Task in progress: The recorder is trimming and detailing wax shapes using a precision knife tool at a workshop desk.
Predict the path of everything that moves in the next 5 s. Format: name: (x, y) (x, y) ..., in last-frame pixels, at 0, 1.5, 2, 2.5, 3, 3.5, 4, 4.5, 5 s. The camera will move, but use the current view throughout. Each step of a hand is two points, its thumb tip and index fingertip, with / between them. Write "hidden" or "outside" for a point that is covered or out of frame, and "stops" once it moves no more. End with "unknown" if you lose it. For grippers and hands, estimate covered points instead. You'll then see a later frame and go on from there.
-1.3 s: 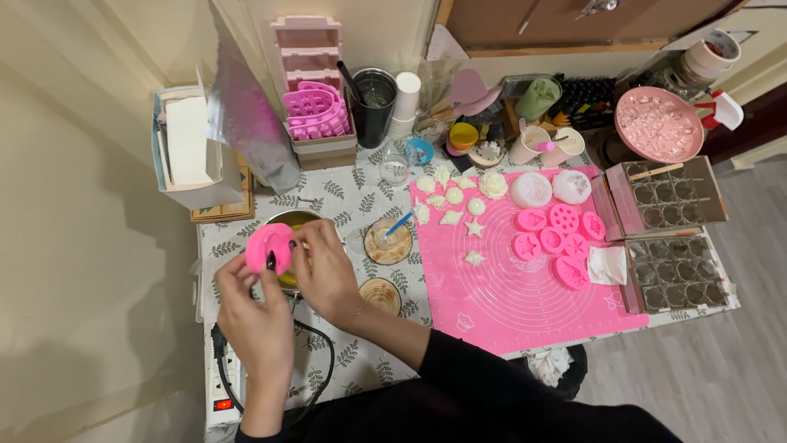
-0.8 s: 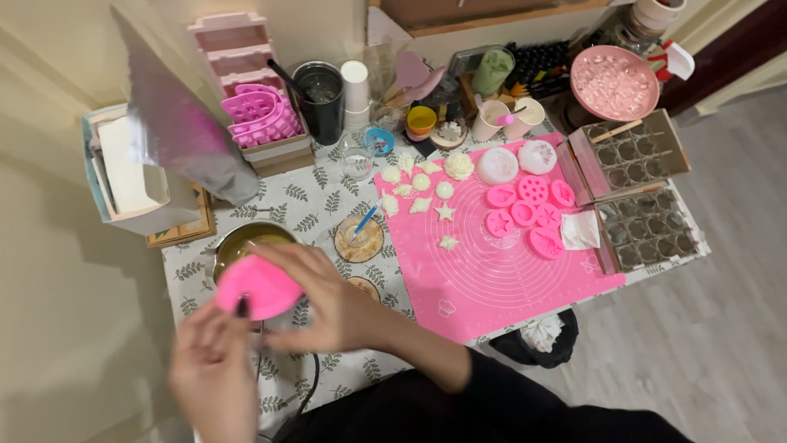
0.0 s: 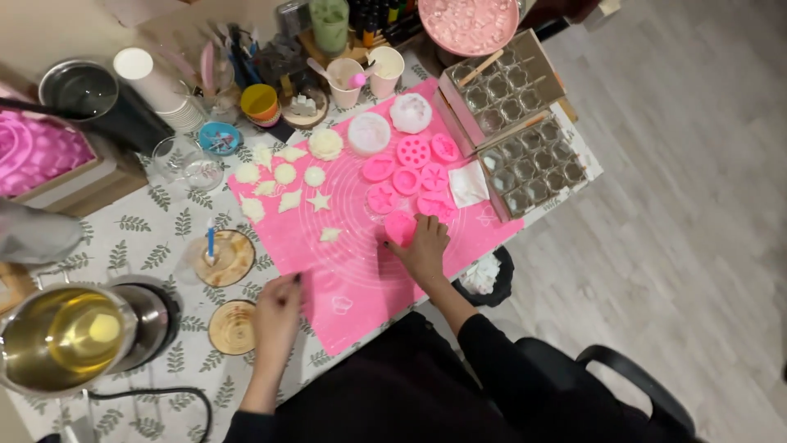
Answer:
round wood slice coaster: (235, 327) (218, 393) (236, 393) (238, 376) (348, 270) (351, 257) stops
left hand: (295, 286)/(292, 278) (250, 391)/(172, 407) (256, 413)/(188, 401) (257, 399)/(194, 377) (363, 293)/(322, 253) (306, 253)/(304, 243) (305, 194)/(277, 176) (314, 162)/(290, 140) (314, 165)/(286, 141)
right hand: (388, 245)/(416, 217) (304, 309)/(300, 304) (45, 374)/(36, 370) (8, 374)/(5, 354) (340, 221)/(346, 216) (279, 99)/(278, 104) (309, 108)/(306, 94) (363, 69)/(364, 54) (373, 78)/(380, 68)

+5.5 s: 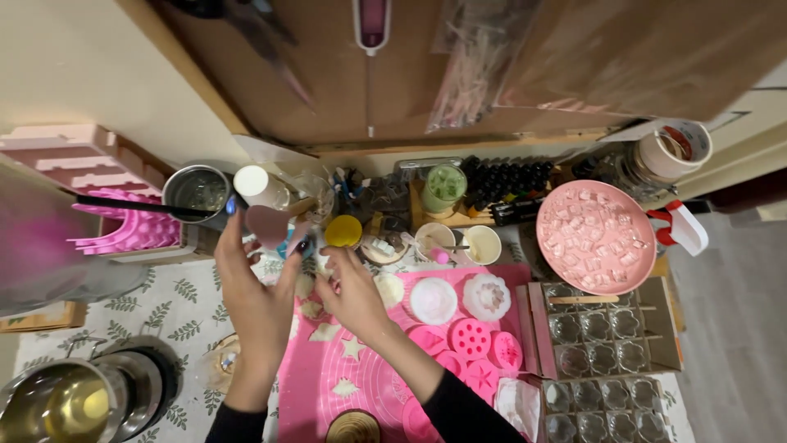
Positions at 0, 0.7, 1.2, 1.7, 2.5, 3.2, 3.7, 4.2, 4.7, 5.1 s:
silver precision knife: hidden hidden hidden hidden hidden (362, 363) (284, 366) (266, 393) (290, 403) (254, 408)
pink silicone spatulas: (271, 226) (232, 182) (237, 190) (234, 183) (243, 184) (302, 221) stops
left hand: (298, 251)/(229, 212) (217, 192)/(202, 172) (221, 204)/(209, 187) (215, 199)/(192, 178) (218, 205)/(185, 179) (378, 370)/(378, 344) (301, 386)/(315, 374) (279, 419)/(288, 408) (292, 432)/(300, 418) (260, 437)/(273, 421)
right hand: (320, 278)/(326, 251) (325, 199)/(321, 188) (324, 210)/(322, 200) (316, 213)/(302, 203) (305, 199)/(310, 198) (411, 343)/(397, 337) (313, 398)/(313, 383) (288, 423)/(290, 405) outside/(296, 435) outside/(268, 432)

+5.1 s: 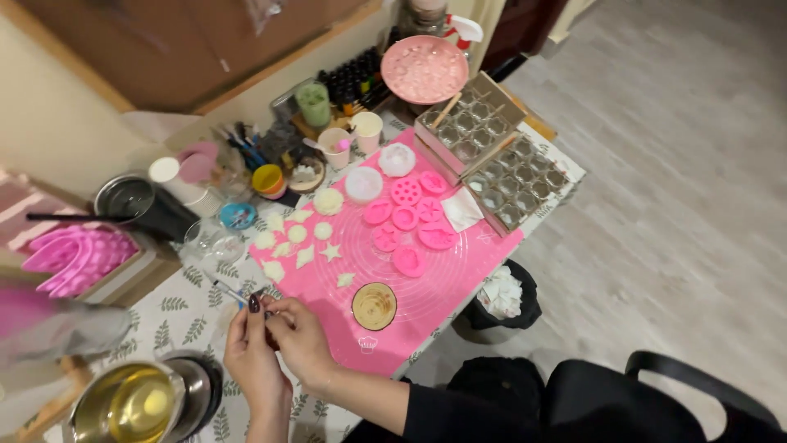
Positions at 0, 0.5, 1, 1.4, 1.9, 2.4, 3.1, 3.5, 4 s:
silver precision knife: (237, 297) (248, 276) (264, 303) (268, 287) (274, 285) (282, 269) (289, 253) (303, 239) (309, 237)
left hand: (255, 307)/(261, 299) (252, 291)/(257, 283) (269, 325)/(267, 316) (277, 312)/(277, 304) (281, 305)/(280, 298) (287, 294)/(289, 288) (294, 276)/(294, 270) (313, 265)/(310, 255) (315, 258)/(311, 248)
right hand: (269, 318)/(266, 312) (327, 285)/(326, 271) (410, 288)/(422, 263) (410, 283)/(421, 258) (410, 282)/(422, 257) (408, 282)/(420, 257) stops

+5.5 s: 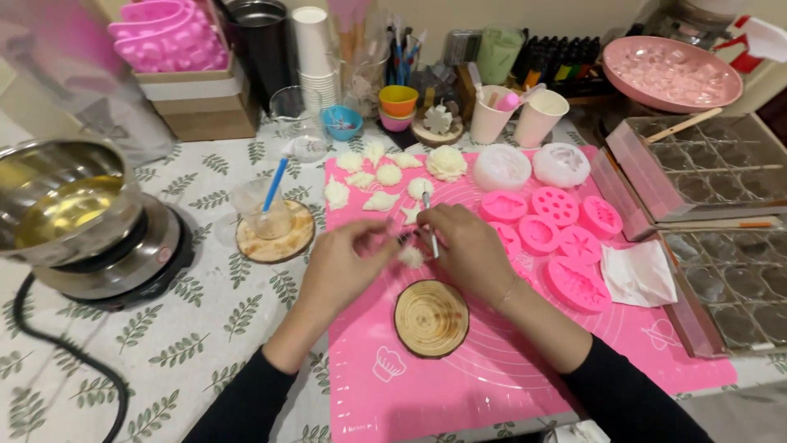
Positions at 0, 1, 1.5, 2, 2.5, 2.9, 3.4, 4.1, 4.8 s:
silver precision knife: (430, 226) (479, 223) (477, 309) (490, 291) (533, 315) (530, 327) (506, 351) (492, 356) (490, 368)
white wax conch shell: (336, 193) (382, 224) (414, 245) (440, 291) (442, 309) (436, 304) (443, 310) stops
left hand: (398, 256)/(391, 233) (361, 189)/(345, 181) (418, 240)/(402, 208) (440, 303)/(434, 259) (450, 317)/(417, 250) (437, 310)/(420, 248) (432, 307)/(424, 252) (432, 310)/(422, 257) (433, 311)/(421, 264)
right hand: (420, 240)/(421, 222) (462, 215)/(446, 209) (461, 347)/(462, 282) (446, 365)/(490, 267) (521, 314)/(511, 292) (514, 324)/(509, 310) (482, 340)/(474, 335) (468, 344)/(465, 337) (467, 348)/(465, 343)

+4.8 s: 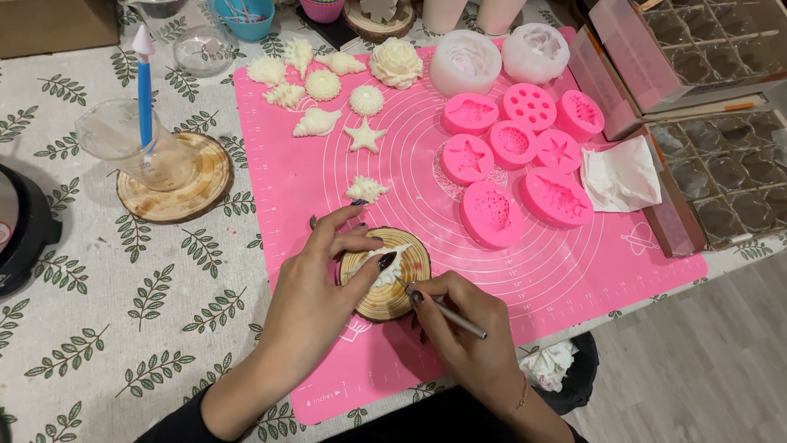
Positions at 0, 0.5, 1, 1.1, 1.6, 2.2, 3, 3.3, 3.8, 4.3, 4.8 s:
round wood slice coaster: (385, 273) (385, 273) (385, 273) (385, 273) (385, 273) (385, 273) (385, 273) (385, 273) (385, 273) (383, 284) (378, 303)
silver precision knife: (448, 314) (461, 309) (461, 312) (466, 312) (461, 290) (448, 277) (463, 275) (460, 265) (467, 257) (460, 250) (436, 281)
white wax conch shell: (387, 266) (387, 264) (389, 274) (390, 277) (365, 297) (365, 297) (370, 254) (374, 257) (372, 267) (367, 281) (364, 287)
left hand: (376, 264)/(356, 207) (373, 262)/(355, 204) (385, 268)/(375, 210) (383, 273)/(373, 208) unknown
right hand: (421, 296)/(418, 291) (435, 298)/(427, 290) (430, 301)/(427, 282) (432, 302)/(428, 283) (428, 282)/(426, 265) (419, 272)/(410, 254) (433, 264)/(431, 249) (433, 256)/(430, 244) (431, 249)/(430, 235) (428, 246)/(416, 230) (401, 333)/(406, 248)

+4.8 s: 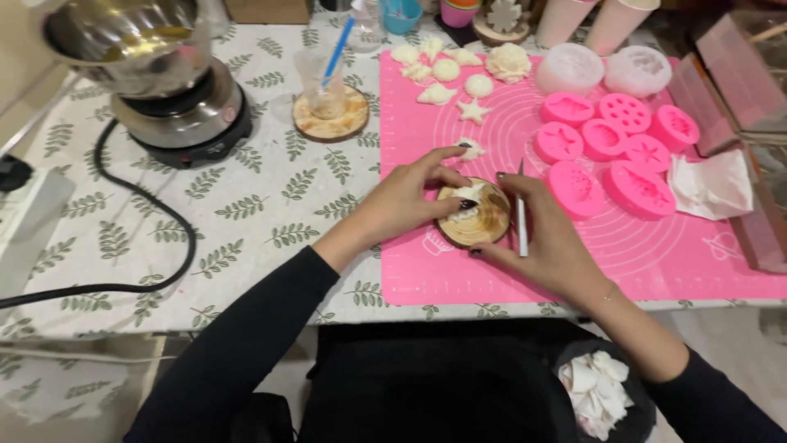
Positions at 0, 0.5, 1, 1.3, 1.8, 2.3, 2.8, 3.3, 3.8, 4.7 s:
round wood slice coaster: (473, 214) (460, 191) (448, 182) stops
silver precision knife: (521, 212) (501, 167) (515, 169) (521, 162) (503, 180) (497, 190) (490, 190) (483, 196) stops
white wax conch shell: (465, 201) (449, 181) (440, 179) (431, 178) (433, 179) (433, 181) (433, 181) (432, 183) stops
left hand: (459, 207)/(465, 147) (441, 182)/(440, 127) (427, 169)/(433, 122) (429, 184)/(432, 121) (427, 188)/(440, 128) (419, 185)/(429, 130) (420, 185)/(432, 133) (420, 187)/(431, 135) stops
right hand: (481, 252)/(504, 180) (470, 217)/(484, 134) (491, 169)/(482, 163) (489, 141)/(459, 145) (474, 194)/(473, 186) (466, 191)/(461, 191) (460, 192)/(460, 197) (455, 194)/(457, 200) (456, 194)/(460, 200) (460, 196)/(466, 205)

